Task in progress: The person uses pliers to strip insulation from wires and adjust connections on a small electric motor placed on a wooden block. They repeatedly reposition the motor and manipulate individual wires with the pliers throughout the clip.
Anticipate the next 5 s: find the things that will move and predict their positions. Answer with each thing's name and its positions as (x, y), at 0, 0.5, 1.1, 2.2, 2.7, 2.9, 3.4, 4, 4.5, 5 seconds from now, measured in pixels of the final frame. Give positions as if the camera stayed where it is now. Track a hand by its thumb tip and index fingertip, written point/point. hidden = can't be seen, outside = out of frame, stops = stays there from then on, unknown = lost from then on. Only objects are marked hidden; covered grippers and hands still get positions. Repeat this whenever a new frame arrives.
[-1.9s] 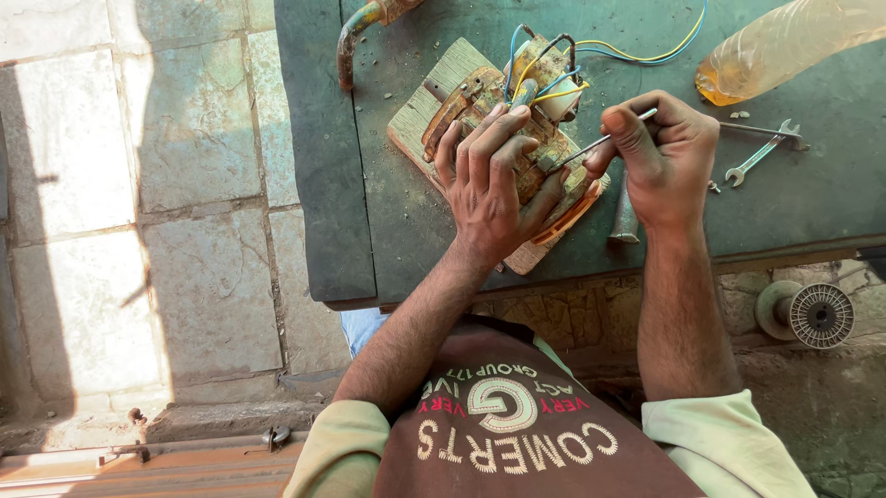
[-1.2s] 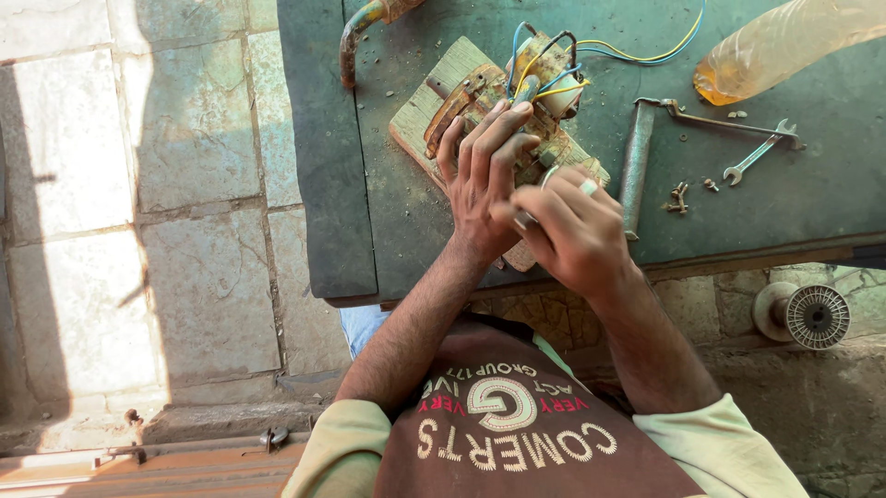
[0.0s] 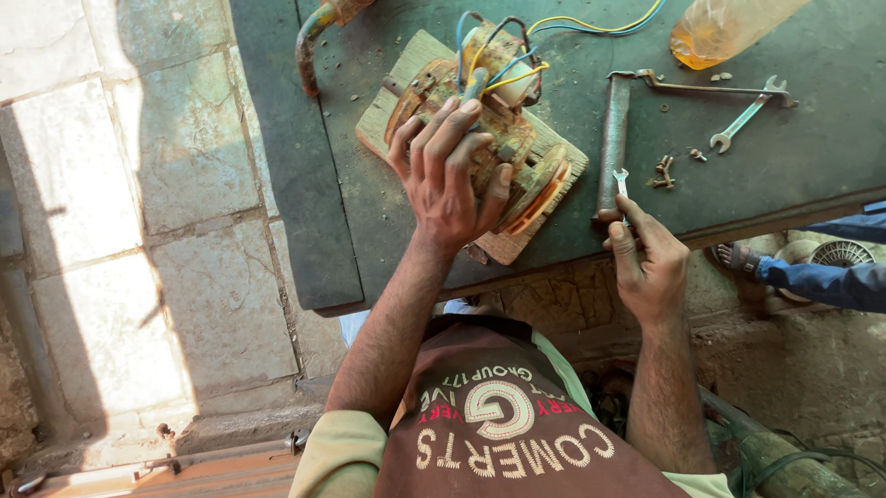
small silver open-end wrench: (623, 196) (663, 189) (632, 172) stops
red and black handled pliers: hidden hidden hidden outside outside outside outside outside (728, 209) (595, 250)
rusty electric motor with wires: (485, 141) (494, 134) (496, 135) (494, 128) (472, 190) (478, 169) (501, 145) (489, 176) stops
left hand: (501, 157)/(483, 135) (503, 152)/(488, 129) (503, 153)/(492, 127) (462, 141)/(461, 137) (450, 210)/(443, 221) (451, 195)/(448, 205) (489, 152)/(481, 161) (481, 132)/(479, 122) (475, 118)/(471, 115) (463, 119)/(463, 113)
right hand: (614, 223)/(621, 195) (646, 210)/(653, 188) (630, 271)/(643, 241) (845, 4)/outside outside outside outside outside (688, 263)/(692, 255) (604, 272)/(574, 265)

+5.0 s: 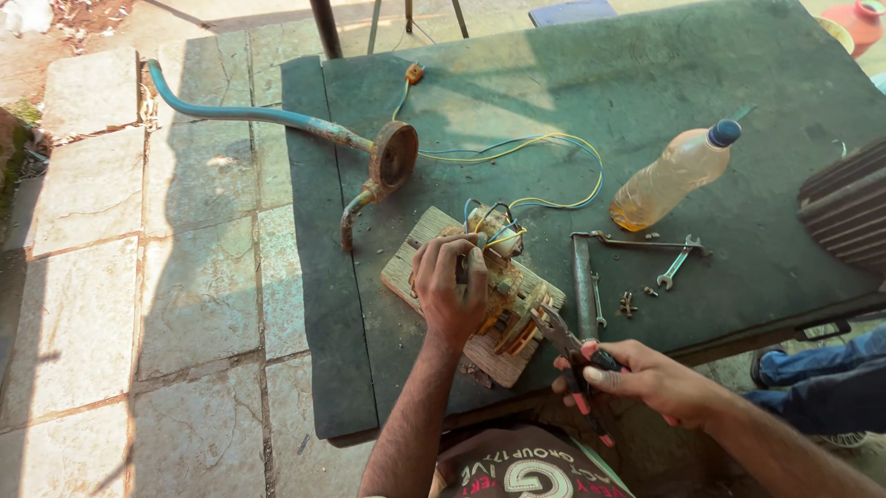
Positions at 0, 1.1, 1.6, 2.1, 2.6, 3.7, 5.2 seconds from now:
red and black handled pliers: (577, 362) (565, 350) (566, 349) (571, 337) (580, 281) (600, 241) (628, 267)
left hand: (473, 249)/(473, 245) (478, 256)/(474, 257) (476, 257)/(473, 257) (475, 259)/(471, 255) (564, 319)/(557, 279) (557, 277)/(561, 248) (514, 247)/(541, 216)
right hand: (587, 371)/(562, 370) (571, 332)/(551, 357) (569, 348)/(554, 353) (625, 348)/(592, 311) (603, 235)/(603, 257) (586, 222)/(616, 189) (598, 244)/(635, 189)

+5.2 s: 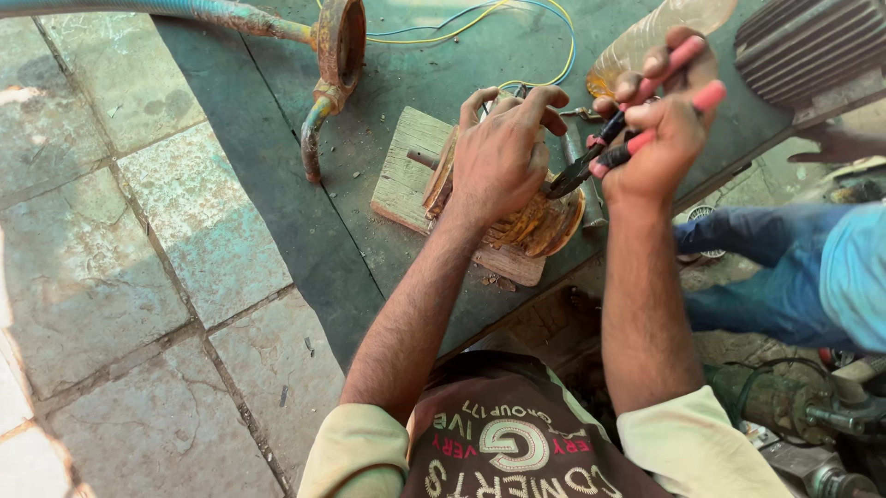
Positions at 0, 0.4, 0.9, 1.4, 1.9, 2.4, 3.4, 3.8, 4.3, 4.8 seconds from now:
red and black handled pliers: (619, 138) (605, 194) (629, 135) (573, 244) (630, 135) (591, 230) (616, 171) (602, 200) (614, 162) (592, 199)
left hand: (530, 141)/(562, 97) (528, 134)/(560, 88) (531, 142)/(561, 89) (526, 139)/(553, 80) (530, 140)/(555, 82) (528, 138)/(555, 77) (527, 139)/(550, 81) (525, 139)/(547, 79) (523, 137)/(544, 76) (523, 135)/(536, 81)
right hand: (641, 119)/(679, 47) (647, 168)/(681, 129) (660, 95)/(678, 40) (638, 232)/(655, 212) (660, 108)/(693, 37) (636, 202)/(676, 177) (669, 158)/(673, 118) (643, 145)/(636, 147) (658, 93)/(649, 93) (672, 171)/(634, 138)

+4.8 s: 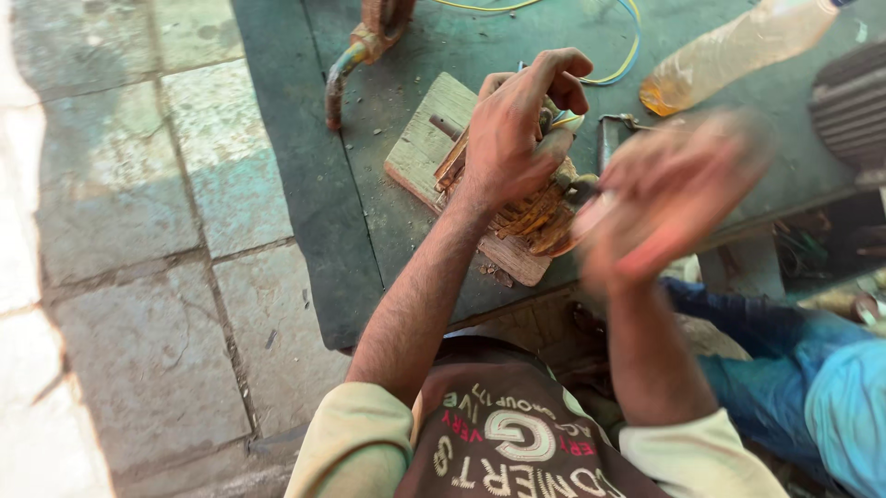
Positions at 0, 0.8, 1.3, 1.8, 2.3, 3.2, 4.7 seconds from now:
red and black handled pliers: (602, 208) (732, 299) (737, 309) (732, 255) (676, 134) (626, 248) (620, 112)
rusty electric motor with wires: (515, 183) (513, 186) (504, 198) (505, 206) (504, 202) (500, 202) (496, 195)
flat wooden block: (485, 181) (529, 204) (515, 209) (499, 212) (483, 194) stops
left hand: (556, 126)/(579, 68) (481, 181)/(453, 128) (481, 197)/(435, 178) (485, 224)/(435, 193) (476, 226)/(430, 199) (473, 228)/(425, 198) (468, 219)/(420, 186)
right hand: (697, 195)/(668, 150) (752, 298)/(794, 275) (750, 307)/(781, 273) (757, 253)/(798, 200) (691, 132)/(735, 24) (612, 275)/(650, 265) (622, 94)/(637, 25)

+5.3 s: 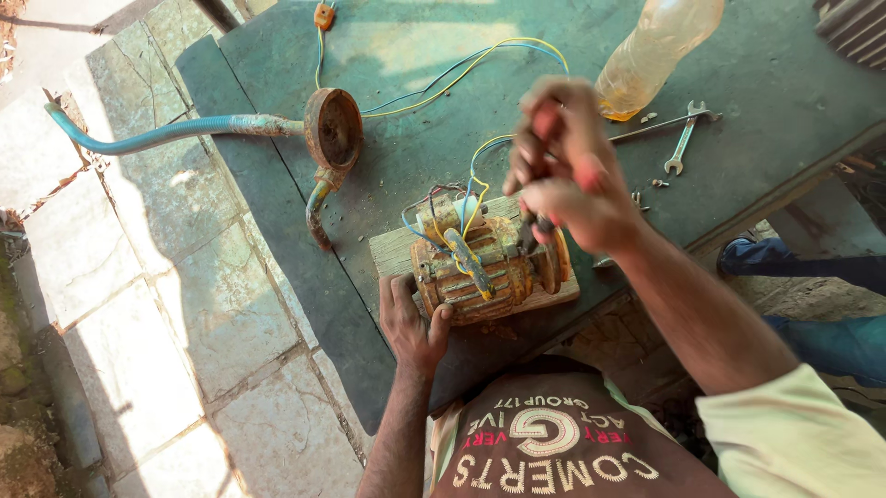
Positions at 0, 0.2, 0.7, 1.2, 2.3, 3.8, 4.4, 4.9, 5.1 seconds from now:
red and black handled pliers: (540, 201) (523, 171) (584, 337) (570, 287) (561, 203) (549, 181) (604, 274) hidden hidden
right hand: (534, 198)/(537, 124) (510, 144)/(499, 90) (542, 316)/(571, 301) (575, 323)/(566, 267) (567, 252)/(538, 166) (544, 175)/(563, 62) (618, 301)/(647, 306) (536, 274)/(526, 252) (531, 275)/(527, 252)

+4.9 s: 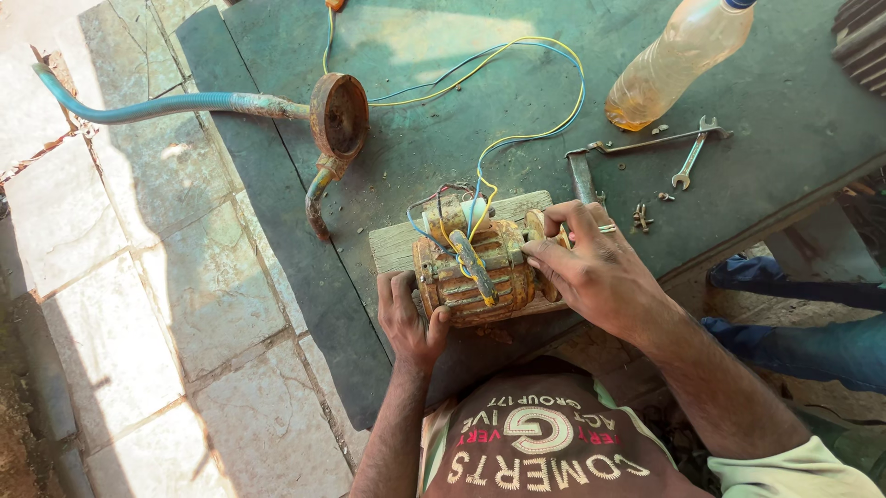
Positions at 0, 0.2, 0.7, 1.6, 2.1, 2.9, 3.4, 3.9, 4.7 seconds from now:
red and black handled pliers: hidden hidden hidden (561, 291) (529, 242) (563, 208) (552, 194) (573, 266) (570, 233)
right hand: (537, 270)/(528, 247) (531, 271)/(529, 247) (535, 267)/(531, 245) (502, 270)/(498, 238) (568, 199)/(542, 182) (575, 203)/(548, 157) (547, 168)/(569, 56) (606, 292)/(632, 246) (619, 170)/(618, 149)

